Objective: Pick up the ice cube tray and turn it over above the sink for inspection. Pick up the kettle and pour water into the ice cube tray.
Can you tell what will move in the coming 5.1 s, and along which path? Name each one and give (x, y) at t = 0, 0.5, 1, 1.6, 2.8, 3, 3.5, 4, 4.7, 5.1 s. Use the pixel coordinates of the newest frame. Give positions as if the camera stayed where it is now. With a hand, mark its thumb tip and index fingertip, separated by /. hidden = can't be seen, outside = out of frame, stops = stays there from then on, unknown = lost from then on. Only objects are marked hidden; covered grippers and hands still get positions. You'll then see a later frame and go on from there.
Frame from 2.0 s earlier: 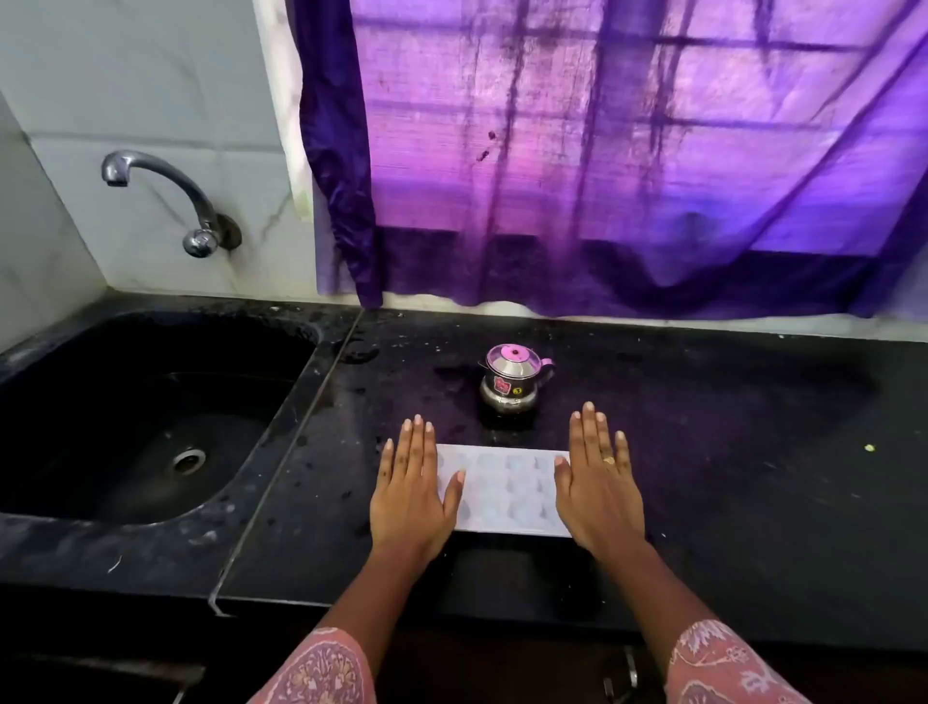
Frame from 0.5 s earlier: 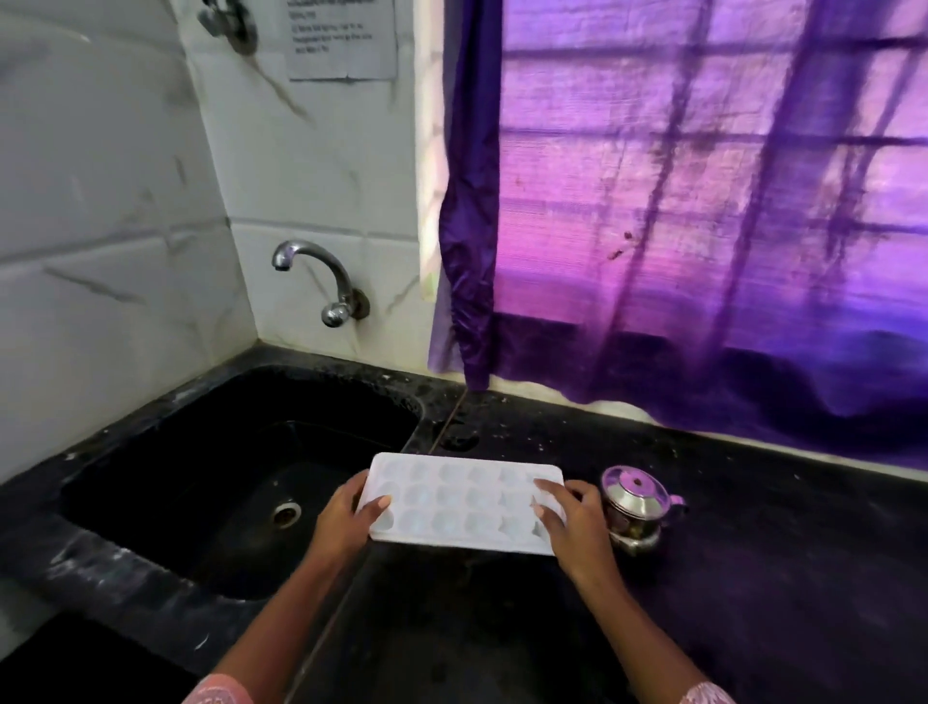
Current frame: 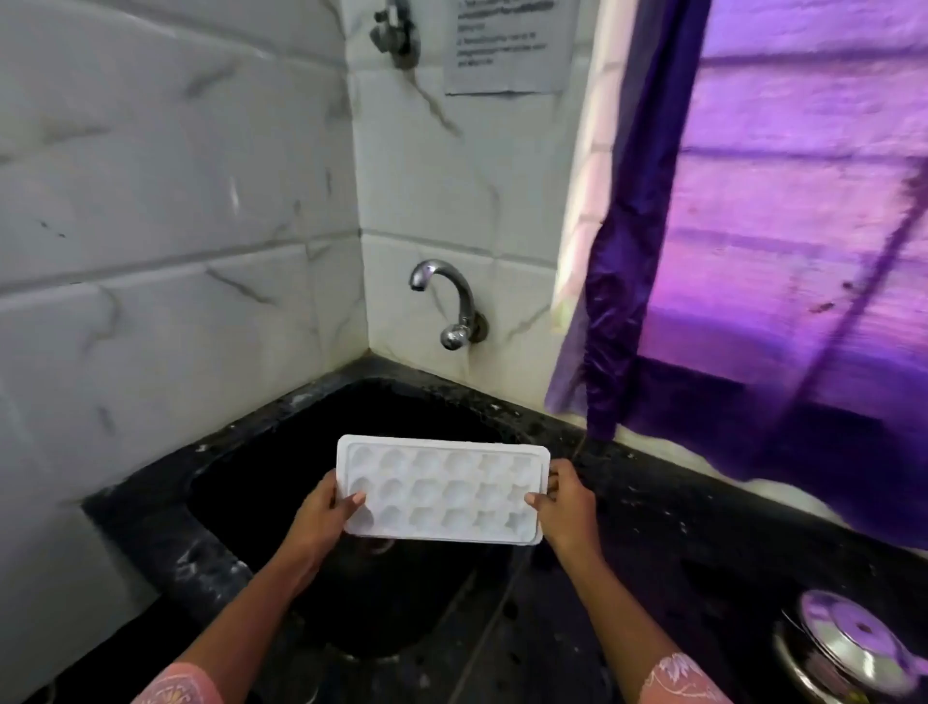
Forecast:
white ice cube tray: (442, 489) (393, 454) (383, 487) (451, 506) outside outside outside stops
small steel kettle with pink lid: (844, 653) (844, 653) (844, 653) (844, 653) (844, 653) (844, 653) (844, 653) (844, 653) (838, 646) (863, 673)
left hand: (363, 493)/(356, 470) (315, 454)/(313, 443) (301, 496)/(304, 486) (360, 483)/(353, 451) outside/(651, 680) outside/(655, 702) outside/(676, 631) outside/(791, 600) (861, 683)/(825, 599) outside/(850, 624)
right hand: (530, 501)/(536, 484) (477, 456)/(482, 449) (483, 501)/(469, 482) (540, 520)/(542, 498) outside outside outside (921, 656)/(908, 630) (926, 659)/(908, 644) outside

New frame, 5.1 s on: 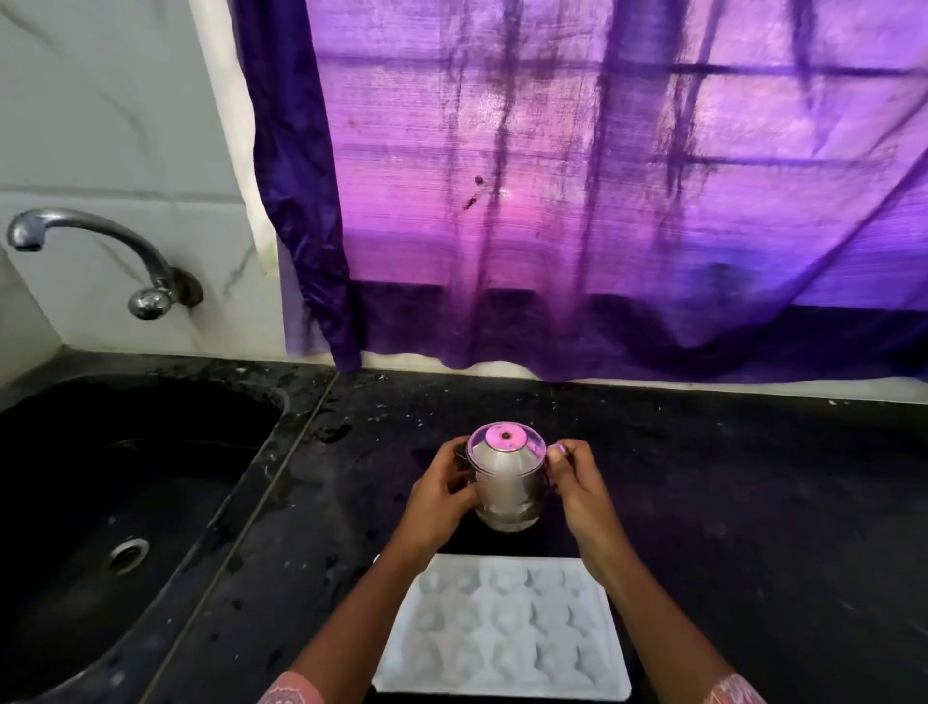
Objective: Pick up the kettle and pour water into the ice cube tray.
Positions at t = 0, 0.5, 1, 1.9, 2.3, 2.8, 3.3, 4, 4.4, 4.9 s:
small steel kettle with pink lid: (508, 475) (494, 515) (465, 529) (463, 549) (461, 551) (459, 552) (456, 551) (453, 546) (456, 547) (471, 548)
left hand: (508, 496)/(486, 443) (481, 530)/(460, 480) (411, 658)/(372, 532) (430, 682)/(376, 542) stops
right hand: (548, 447)/(544, 456) (530, 466)/(542, 494) (480, 468)/(507, 487) (463, 487)/(490, 501) (460, 487)/(481, 503) (454, 486)/(473, 502) (446, 487)/(466, 502) (443, 483)/(463, 497) (445, 482)/(465, 497) (473, 482)/(496, 496)

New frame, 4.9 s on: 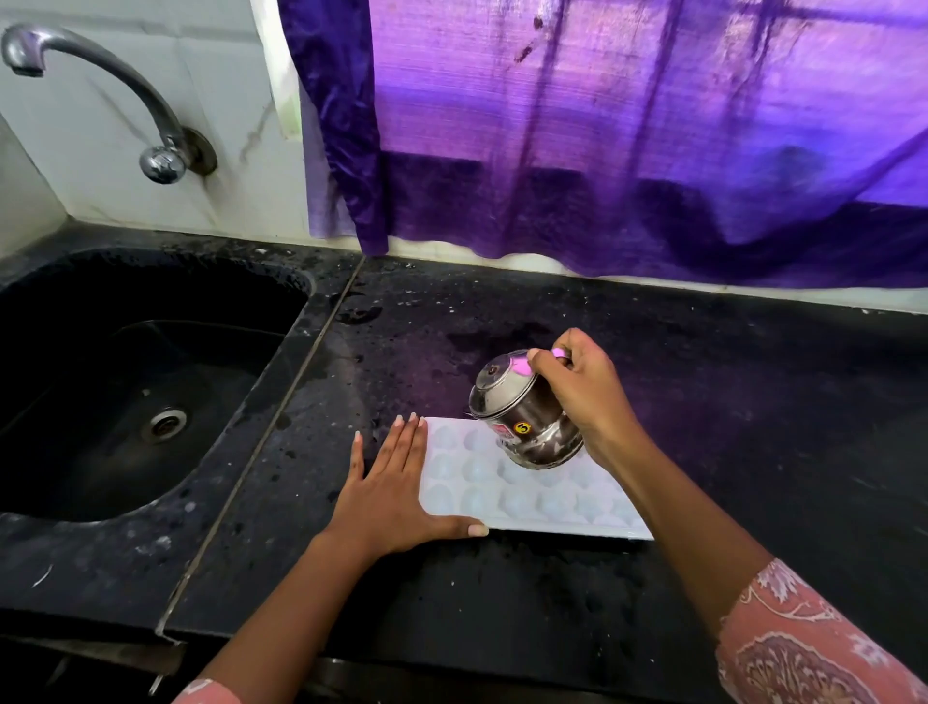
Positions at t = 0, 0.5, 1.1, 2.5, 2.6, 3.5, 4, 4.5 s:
small steel kettle with pink lid: (526, 409) (549, 417) (555, 417) (572, 414) (576, 416) (590, 419) stops
right hand: (529, 349)/(554, 361) (547, 359)/(569, 369) (547, 359)/(570, 368) (573, 355)/(595, 366) (575, 358)/(598, 369) (583, 364)/(604, 373) (587, 358)/(609, 368) (589, 356)/(607, 364)

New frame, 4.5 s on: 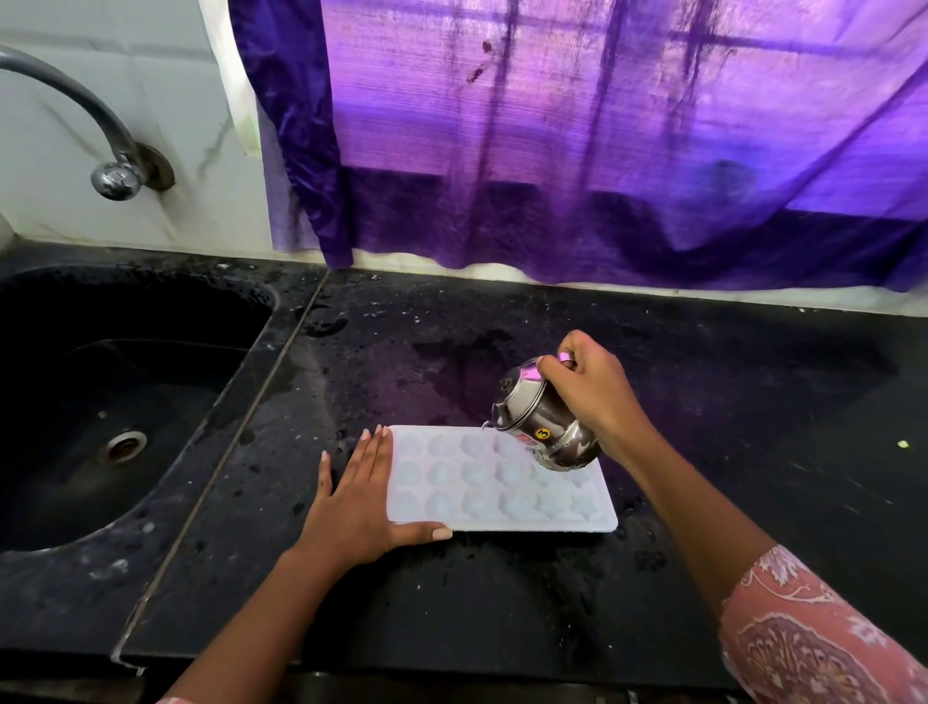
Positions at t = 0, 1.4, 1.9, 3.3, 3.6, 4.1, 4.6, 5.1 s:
small steel kettle with pink lid: (545, 414) (581, 421) (587, 416) (606, 423) (609, 426) (612, 422) (615, 421) (622, 423)
right hand: (542, 360)/(558, 366) (575, 363)/(592, 370) (580, 357)/(599, 365) (602, 364)/(620, 373) (603, 367)/(624, 375) (606, 364)/(626, 372) (608, 362)/(628, 371) (625, 361)/(641, 371)

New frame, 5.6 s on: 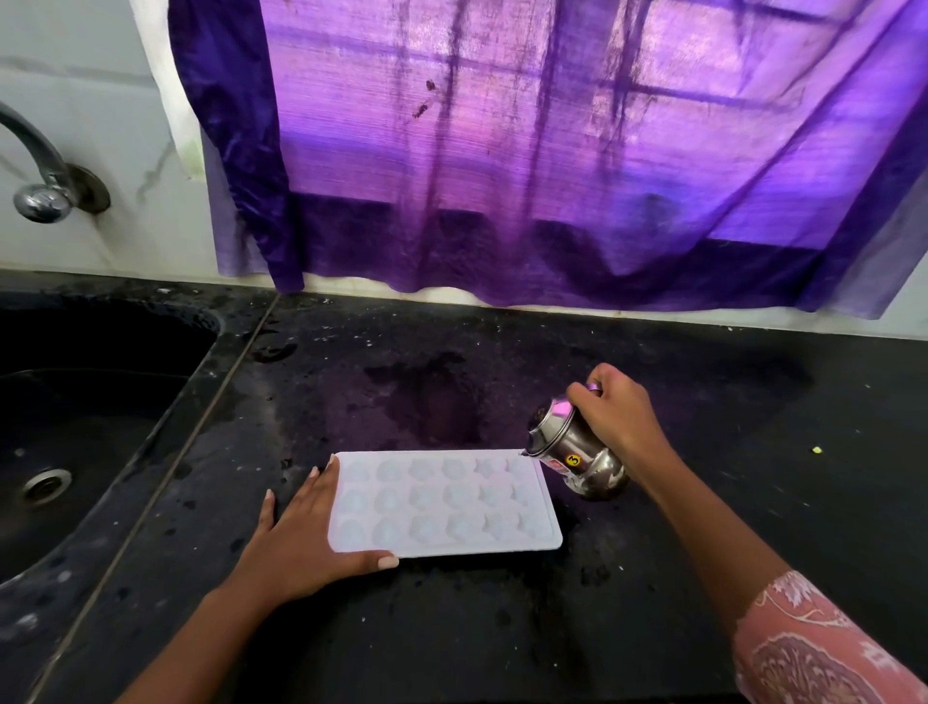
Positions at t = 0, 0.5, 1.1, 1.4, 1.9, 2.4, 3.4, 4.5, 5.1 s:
small steel kettle with pink lid: (579, 444) (580, 450) (584, 445) (581, 447) (585, 464) (595, 477) (594, 474) (562, 472) (560, 470)
right hand: (572, 386)/(587, 397) (573, 393)/(586, 401) (577, 387)/(590, 396) (575, 390)/(589, 398) (585, 405)/(596, 415) (591, 415)/(609, 426) (588, 412)/(607, 422) (557, 411)/(574, 421) (550, 408)/(568, 416)

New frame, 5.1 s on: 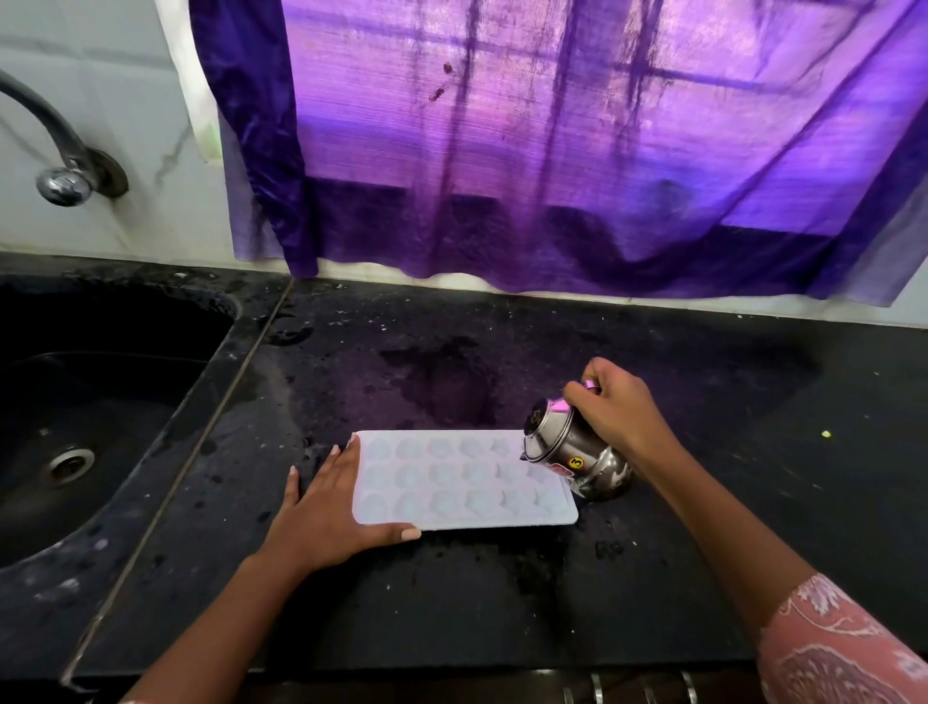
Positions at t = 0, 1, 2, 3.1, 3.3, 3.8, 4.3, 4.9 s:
small steel kettle with pink lid: (579, 446) (580, 439) (545, 439) (541, 434) (542, 434) (539, 434) (515, 436) (503, 434)
right hand: (568, 386)/(587, 394) (569, 378)/(588, 385) (535, 380)/(554, 387) (524, 374)/(544, 379) (523, 372)/(542, 379) (527, 373)/(545, 380) (506, 377)/(525, 382) (482, 374)/(503, 379)

